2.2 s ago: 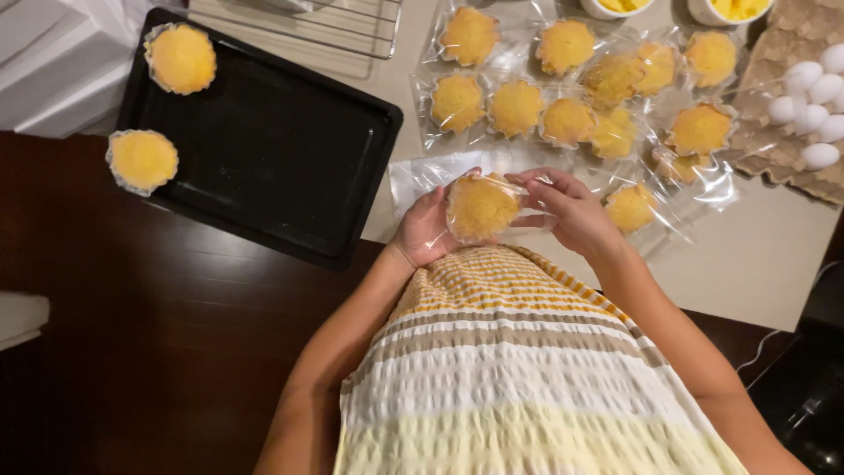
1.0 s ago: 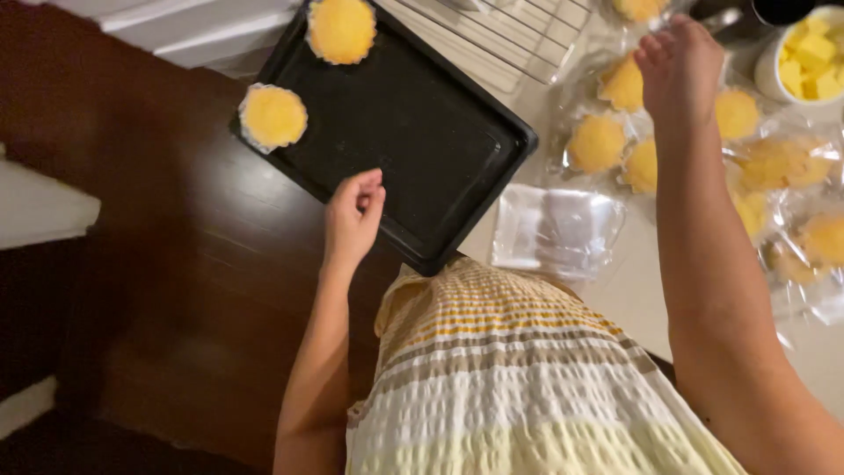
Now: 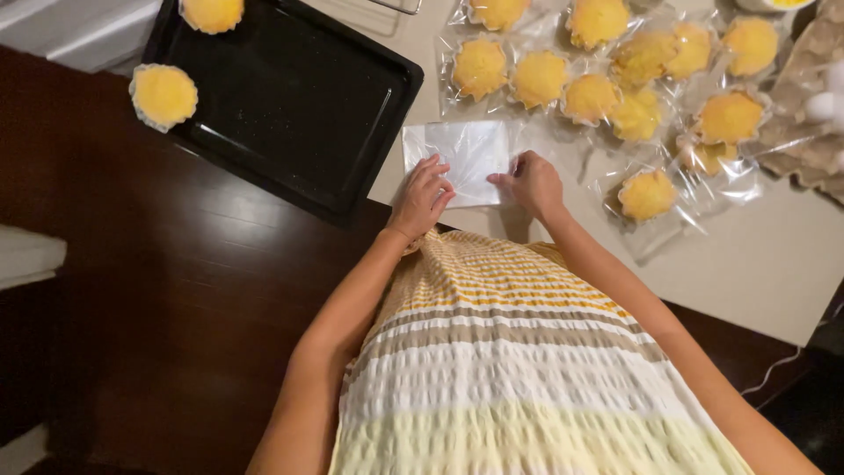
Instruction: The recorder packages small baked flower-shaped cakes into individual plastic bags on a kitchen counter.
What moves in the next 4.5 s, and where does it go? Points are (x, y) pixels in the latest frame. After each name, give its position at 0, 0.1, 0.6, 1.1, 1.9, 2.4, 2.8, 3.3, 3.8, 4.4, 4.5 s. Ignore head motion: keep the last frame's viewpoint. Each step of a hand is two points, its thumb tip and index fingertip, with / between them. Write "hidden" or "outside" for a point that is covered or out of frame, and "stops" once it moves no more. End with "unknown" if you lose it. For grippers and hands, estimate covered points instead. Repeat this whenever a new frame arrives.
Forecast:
flower-shaped yellow cake: (211, 11) (211, 11) (211, 11) (211, 11) (211, 11) (211, 11) (211, 11) (211, 11) (243, 13) (310, 74) (338, 89)
clear plastic bag: hidden (482, 159) (573, 164) (566, 162) (469, 102) (590, 161) (440, 171) (303, 179) (249, 192) (241, 153) (260, 142)
left hand: (453, 195)/(447, 191) (454, 193)/(449, 191) (476, 201)/(467, 162) (565, 212)/(567, 112) (486, 123)/(485, 116) (298, 178)/(328, 81) (439, 183)/(440, 157) (266, 194)/(271, 179) (227, 218)/(225, 203) (229, 181)/(224, 168) (247, 167)/(243, 155)
right hand: (492, 179)/(518, 172) (500, 170)/(518, 172) (618, 148)/(598, 138) (613, 159)/(585, 161) (547, 146)/(552, 111) (518, 225)/(507, 188) (469, 226)/(426, 185) (339, 77)/(329, 43) (265, 52)/outside (334, 103)/(346, 24) (365, 124)/(384, 37)

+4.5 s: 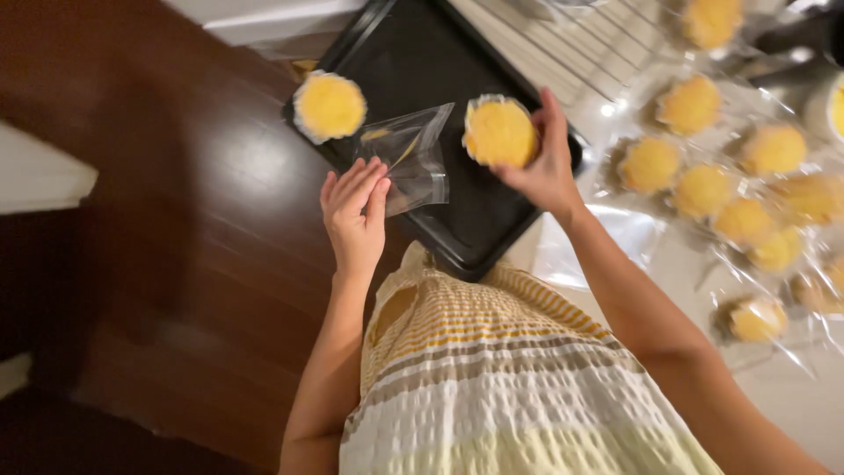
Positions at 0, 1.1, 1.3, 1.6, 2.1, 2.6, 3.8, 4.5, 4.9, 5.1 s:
flower-shaped yellow cake: (500, 133) (657, 231) (682, 245) (717, 268) (744, 289) (727, 305) (700, 224) hidden hidden hidden
clear plastic bag: (406, 161) (592, 198) (611, 220) (629, 237) (684, 274) (679, 292) (671, 210) hidden hidden hidden
left hand: (386, 182)/(384, 167) (591, 207)/(595, 196) (592, 212)/(598, 184) (593, 185)/(629, 200) (617, 183)/(679, 233) (598, 186)/(693, 251) (574, 183)/(651, 220) (393, 228)/(462, 214) (391, 221)/(456, 207) (478, 232)/(490, 217)
right hand: (495, 165)/(549, 90) (612, 255)/(702, 197) (633, 273)/(721, 206) (663, 294)/(758, 219) (704, 331)/outside (739, 320)/(826, 266) (764, 196)/(761, 196) unknown

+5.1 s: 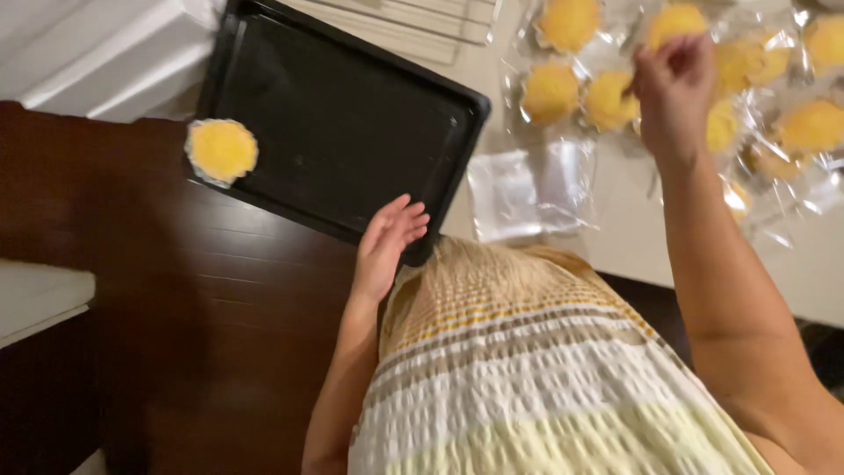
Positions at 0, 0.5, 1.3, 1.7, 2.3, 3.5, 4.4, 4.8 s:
clear plastic bag: hidden hidden (525, 168) (561, 175) (473, 101) (504, 185) (505, 190) (399, 210)
left hand: (392, 218)/(406, 198) (497, 212)/(502, 188) (490, 209)/(486, 203) (554, 205)/(535, 97) (499, 126)/(504, 122) (493, 190)/(497, 164) (493, 224)/(505, 179) (373, 233)/(382, 219)
right hand: (643, 50)/(661, 56) (562, 193)/(561, 178) (547, 182)/(548, 179) (600, 183)/(582, 180) (573, 150)/(572, 124) (520, 201)/(501, 185) (498, 260)/(462, 215) (447, 267)/(398, 233)

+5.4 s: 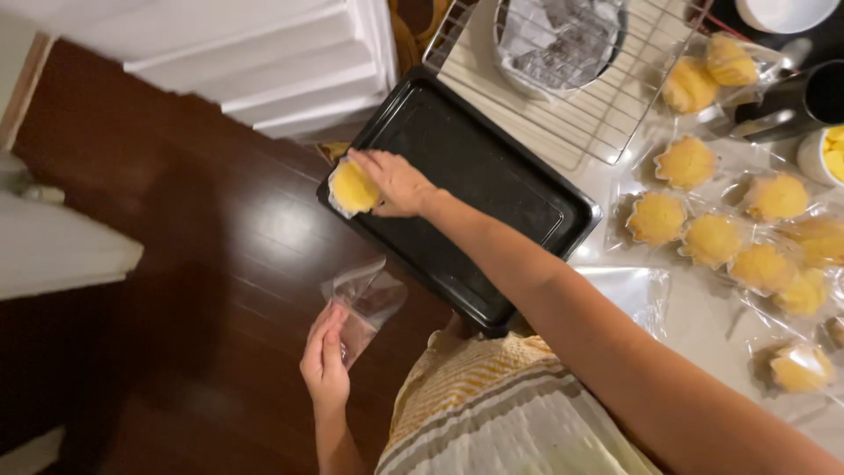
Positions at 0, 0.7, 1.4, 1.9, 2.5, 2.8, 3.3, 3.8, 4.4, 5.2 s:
flower-shaped yellow cake: (353, 186) (454, 175) (634, 214) (612, 251) (649, 279) (675, 285) (645, 293) (665, 164) (570, 92) (570, 92)
clear plastic bag: (363, 303) (396, 250) (545, 196) (599, 239) (657, 282) (703, 296) (686, 303) (684, 167) (605, 104) (605, 104)
black baking tray: (459, 198) (459, 198) (459, 198) (459, 198) (459, 198) (459, 198) (459, 198) (459, 198) (430, 178) (442, 180)
left hand: (332, 331)/(338, 313) (371, 267)/(374, 248) (532, 218)/(540, 198) (565, 239)/(580, 222) (546, 222)/(602, 242) (576, 230)/(646, 246) (583, 259)/(624, 265) (484, 246)/(463, 223) (423, 274)/(414, 273) (361, 272)/(352, 252)
right hand: (377, 213)/(352, 149) (457, 208)/(481, 140) (597, 242)/(689, 196) (598, 284)/(668, 204) (648, 316)/(681, 245) (683, 334)/(700, 234) (762, 335)/(726, 307) (697, 155)/(709, 155) (616, 126)/(640, 109) (552, 239)/(549, 221)

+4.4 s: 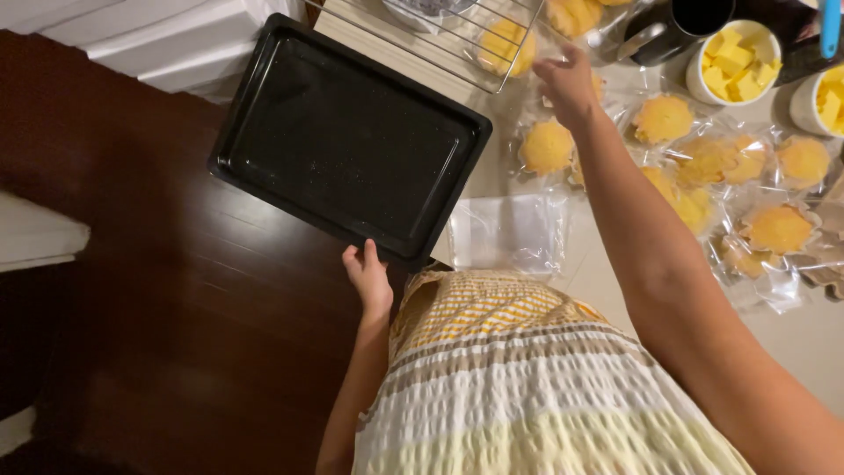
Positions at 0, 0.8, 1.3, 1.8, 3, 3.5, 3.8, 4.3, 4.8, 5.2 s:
flower-shaped yellow cake: (506, 47) (506, 47) (506, 47) (506, 47) (506, 47) (481, 29) (511, 22) (517, 17) (522, 3) (522, 3)
clear plastic bag: (514, 49) (514, 49) (514, 49) (514, 49) (514, 49) (492, 20) (517, 6) stops
black baking tray: (351, 142) (336, 138) outside stops
stack of clear plastic bags: (508, 235) (508, 235) (508, 235) (508, 235) (494, 145) (414, 117) (448, 88) (451, 47) (467, 23) (467, 23)
left hand: (368, 244)/(360, 244) (285, 248)/(274, 229) outside outside (447, 168)/(448, 159) (402, 134)/(393, 124) (447, 94)/(425, 70) (447, 109)/(462, 90) (411, 91)/(405, 56) (327, 38)/(297, 46)
right hand: (541, 66)/(564, 45) (475, 190)/(472, 173) (474, 33)/(486, 20) outside (528, 169)/(533, 160) (503, 50)/(506, 60) (548, 29)/(556, 37) (566, 34)/(570, 42) (562, 78)/(587, 65) (582, 124)/(600, 105)

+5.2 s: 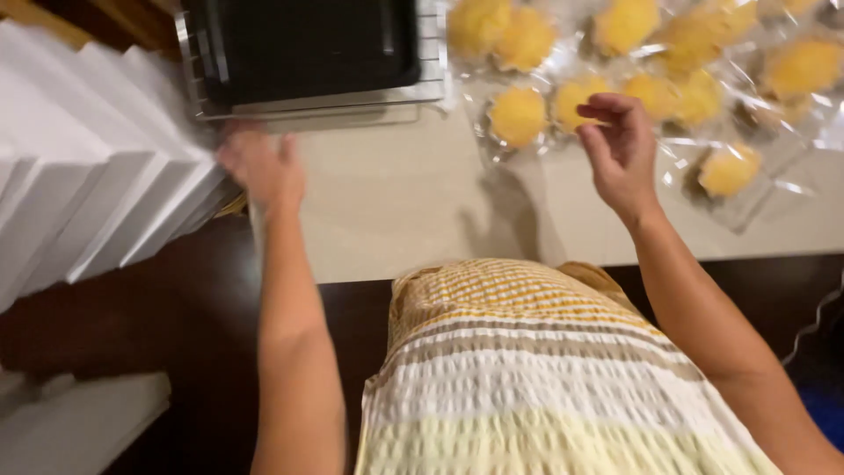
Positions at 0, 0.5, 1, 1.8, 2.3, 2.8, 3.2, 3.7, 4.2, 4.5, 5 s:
bagged flower-shaped cake: (728, 170) (728, 170) (728, 170) (811, 283) outside outside outside (774, 238) (728, 262) (696, 221) (675, 222)
left hand: (294, 138)/(270, 155) (373, 313)/(346, 313) (417, 300)/(405, 303) (661, 240)/(665, 176) (568, 327)/(573, 319) (465, 251)/(470, 259) (595, 204)/(568, 182) (416, 344)/(418, 347) (577, 185)/(585, 161) (602, 174)/(618, 164) (610, 177)/(616, 169)
right hand: (585, 130)/(599, 103) (606, 356)/(591, 347) (636, 330)/(628, 317) (762, 320)/(765, 323) (830, 441)/(831, 449) outside (826, 228)/(837, 235) (718, 219)/(728, 225) (717, 223)/(726, 227) (721, 215)/(732, 217) (639, 186)/(644, 156)

